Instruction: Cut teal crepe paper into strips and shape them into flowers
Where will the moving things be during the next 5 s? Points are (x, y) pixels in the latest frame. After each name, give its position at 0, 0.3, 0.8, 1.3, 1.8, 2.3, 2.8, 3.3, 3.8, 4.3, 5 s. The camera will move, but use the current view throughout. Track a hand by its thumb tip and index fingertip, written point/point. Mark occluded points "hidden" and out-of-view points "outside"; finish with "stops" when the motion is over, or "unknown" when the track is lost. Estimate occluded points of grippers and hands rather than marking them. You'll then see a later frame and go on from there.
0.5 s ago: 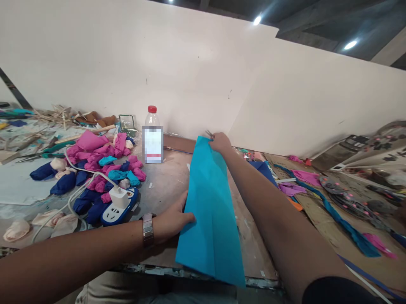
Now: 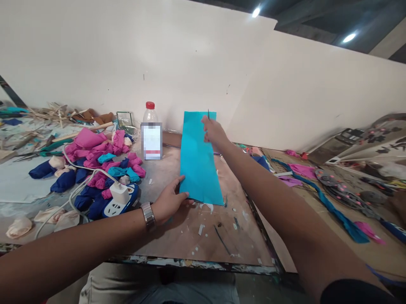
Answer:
pink thread snips: (208, 121) (212, 180) (206, 233) (205, 218) (209, 214) (209, 215) (210, 212) (209, 211) (209, 211) (209, 211) (211, 214)
right hand: (203, 117)/(201, 123) (210, 170)/(203, 174) (207, 221)/(198, 231) (207, 206)/(199, 216) (207, 200)/(202, 211) (205, 202)/(202, 213) (207, 199)/(202, 209) (207, 198)/(203, 208) (206, 198)/(203, 208) (206, 197)/(203, 208) (206, 200)/(206, 211)

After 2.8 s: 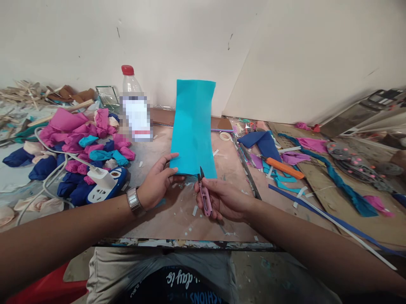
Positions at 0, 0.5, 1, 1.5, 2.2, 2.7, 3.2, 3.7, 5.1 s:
left hand: (180, 168)/(179, 155) (180, 168)/(180, 157) (179, 168)/(180, 156) (179, 168)/(179, 156) (179, 168)/(180, 156) (182, 170)/(181, 158) (177, 176)/(185, 161) (177, 177)/(184, 160) (180, 178)/(185, 160)

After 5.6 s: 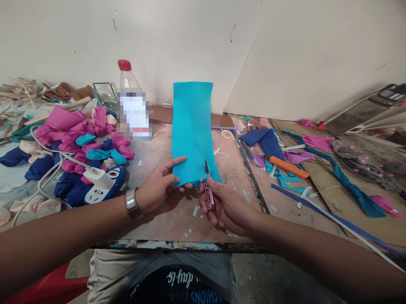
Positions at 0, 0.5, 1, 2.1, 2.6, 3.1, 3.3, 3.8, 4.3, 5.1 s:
teal crepe paper sheet: (192, 136) (190, 135) (191, 135) (190, 133) (192, 137) (195, 140) (194, 144) (195, 148) (193, 149) (193, 153)
pink thread snips: (208, 187) (211, 190) (210, 190) (214, 204) (202, 213) (205, 195) (204, 197) (209, 204) (212, 203) (214, 199)
left hand: (183, 179)/(186, 158) (181, 177)/(183, 155) (182, 177)/(183, 155) (180, 165)/(178, 149) (181, 162)/(182, 150) (187, 170)/(187, 158) (190, 178)/(189, 156) (187, 184)/(189, 156) (191, 183)/(190, 161) (192, 189)/(191, 162)
right hand: (207, 175)/(200, 190) (208, 176)/(205, 194) (208, 176)/(206, 194) (206, 187)/(208, 213) (199, 209)/(194, 220) (204, 189)/(198, 199) (201, 191)/(197, 208) (206, 192)/(199, 207) (210, 190)/(203, 207) (209, 186)/(209, 198)

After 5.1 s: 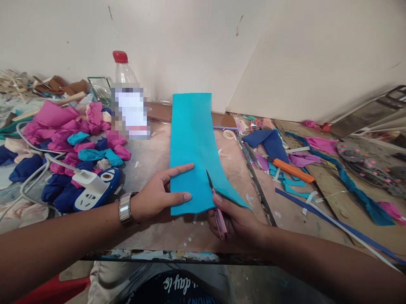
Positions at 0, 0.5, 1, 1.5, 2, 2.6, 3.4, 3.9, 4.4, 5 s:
right hand: (212, 194)/(210, 205) (211, 194)/(213, 204) (211, 192)/(210, 200) (212, 194)/(212, 211) (211, 197)/(212, 220) (210, 196)/(211, 213) (211, 196)/(211, 213) (210, 195)/(211, 213) (209, 195)/(211, 204) (211, 193)/(207, 203)

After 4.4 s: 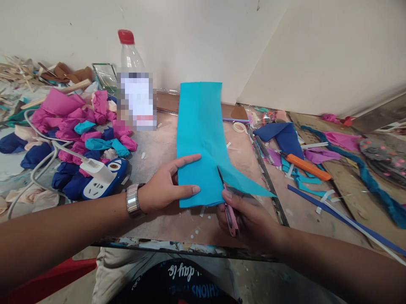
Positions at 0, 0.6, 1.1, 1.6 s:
teal crepe paper sheet: (202, 147) (203, 148) (203, 149) (206, 155)
left hand: (203, 190)/(199, 157) (202, 194)/(201, 157) (198, 175)/(200, 155) (200, 180)/(203, 159)
right hand: (221, 189)/(222, 199) (223, 188)/(218, 198) (222, 188)/(222, 203) (223, 183)/(212, 190)

